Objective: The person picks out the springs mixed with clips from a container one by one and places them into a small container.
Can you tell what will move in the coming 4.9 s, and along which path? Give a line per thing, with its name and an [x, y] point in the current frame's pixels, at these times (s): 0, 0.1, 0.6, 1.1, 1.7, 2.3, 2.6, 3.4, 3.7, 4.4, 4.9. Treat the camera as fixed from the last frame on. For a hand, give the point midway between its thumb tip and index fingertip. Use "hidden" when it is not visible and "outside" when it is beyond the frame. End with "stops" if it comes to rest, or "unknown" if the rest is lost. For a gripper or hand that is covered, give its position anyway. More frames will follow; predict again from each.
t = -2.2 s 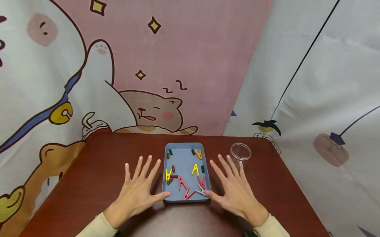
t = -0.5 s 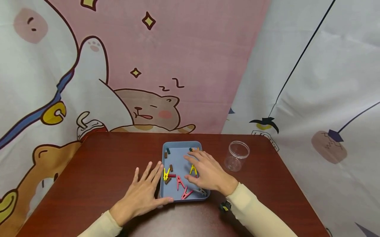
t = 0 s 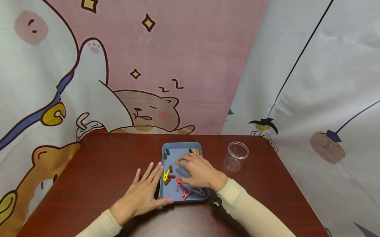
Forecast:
brown spring: [167, 182] [167, 182] [167, 182] [167, 182] [166, 183] [166, 185] [169, 186] [170, 182] [175, 179] [192, 166] [208, 159]
right hand: [180, 172] [179, 173] [173, 184] [171, 184] [171, 184] [171, 188] [172, 188] [174, 184] [179, 182] [196, 170] [212, 161]

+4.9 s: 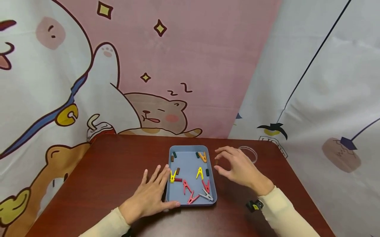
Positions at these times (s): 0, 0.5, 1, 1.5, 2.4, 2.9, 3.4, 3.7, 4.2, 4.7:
brown spring: [216, 163] [233, 153] [242, 151] [242, 151] [233, 167] stops
right hand: [220, 165] [236, 156] [246, 153] [246, 153] [242, 151] [217, 152] [193, 153] [185, 154] [179, 156] [179, 157]

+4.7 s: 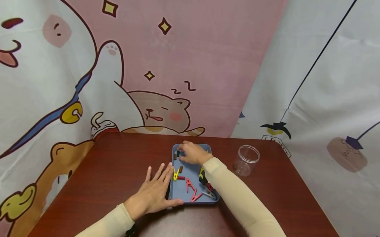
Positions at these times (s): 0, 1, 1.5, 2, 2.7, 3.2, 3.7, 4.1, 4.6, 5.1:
dark green spring: [178, 153] [179, 156] [180, 156] [182, 156] [185, 157] [186, 158] [190, 159] [195, 160] [201, 159] [209, 157]
right hand: [182, 155] [182, 158] [183, 157] [185, 157] [188, 158] [189, 160] [194, 161] [198, 162] [205, 161] [212, 159]

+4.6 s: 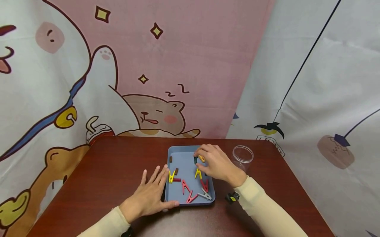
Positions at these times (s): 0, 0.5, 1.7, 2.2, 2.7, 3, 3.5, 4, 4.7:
dark green spring: [195, 160] [203, 157] [224, 148] [234, 147] [239, 150] [239, 150] [241, 167] stops
right hand: [199, 162] [206, 159] [228, 149] [239, 149] [244, 152] [244, 152] [243, 151] [243, 152] [236, 151]

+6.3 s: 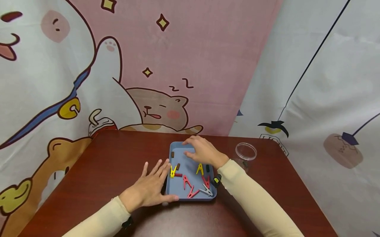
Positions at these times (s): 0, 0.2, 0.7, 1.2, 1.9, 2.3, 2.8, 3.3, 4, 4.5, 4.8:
brown spring: [173, 155] [173, 155] [173, 155] [173, 154] [173, 154] [174, 154] [176, 154] [180, 153] [185, 153] [193, 152] [199, 151]
right hand: [187, 150] [185, 150] [179, 152] [176, 156] [177, 157] [177, 156] [179, 155] [183, 155] [188, 157] [196, 156] [203, 154]

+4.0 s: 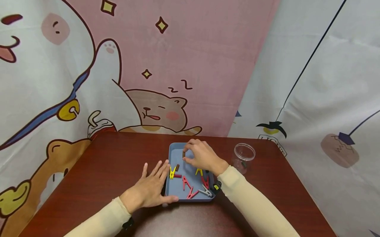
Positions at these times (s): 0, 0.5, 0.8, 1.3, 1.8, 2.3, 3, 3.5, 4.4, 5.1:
brown spring: [184, 154] [192, 153] [198, 151] [211, 149] [224, 148] [237, 146] [245, 149] [245, 149] [238, 170] [238, 170]
right hand: [187, 157] [195, 157] [202, 155] [216, 152] [227, 150] [242, 149] [249, 151] [249, 151] [248, 149] [237, 149]

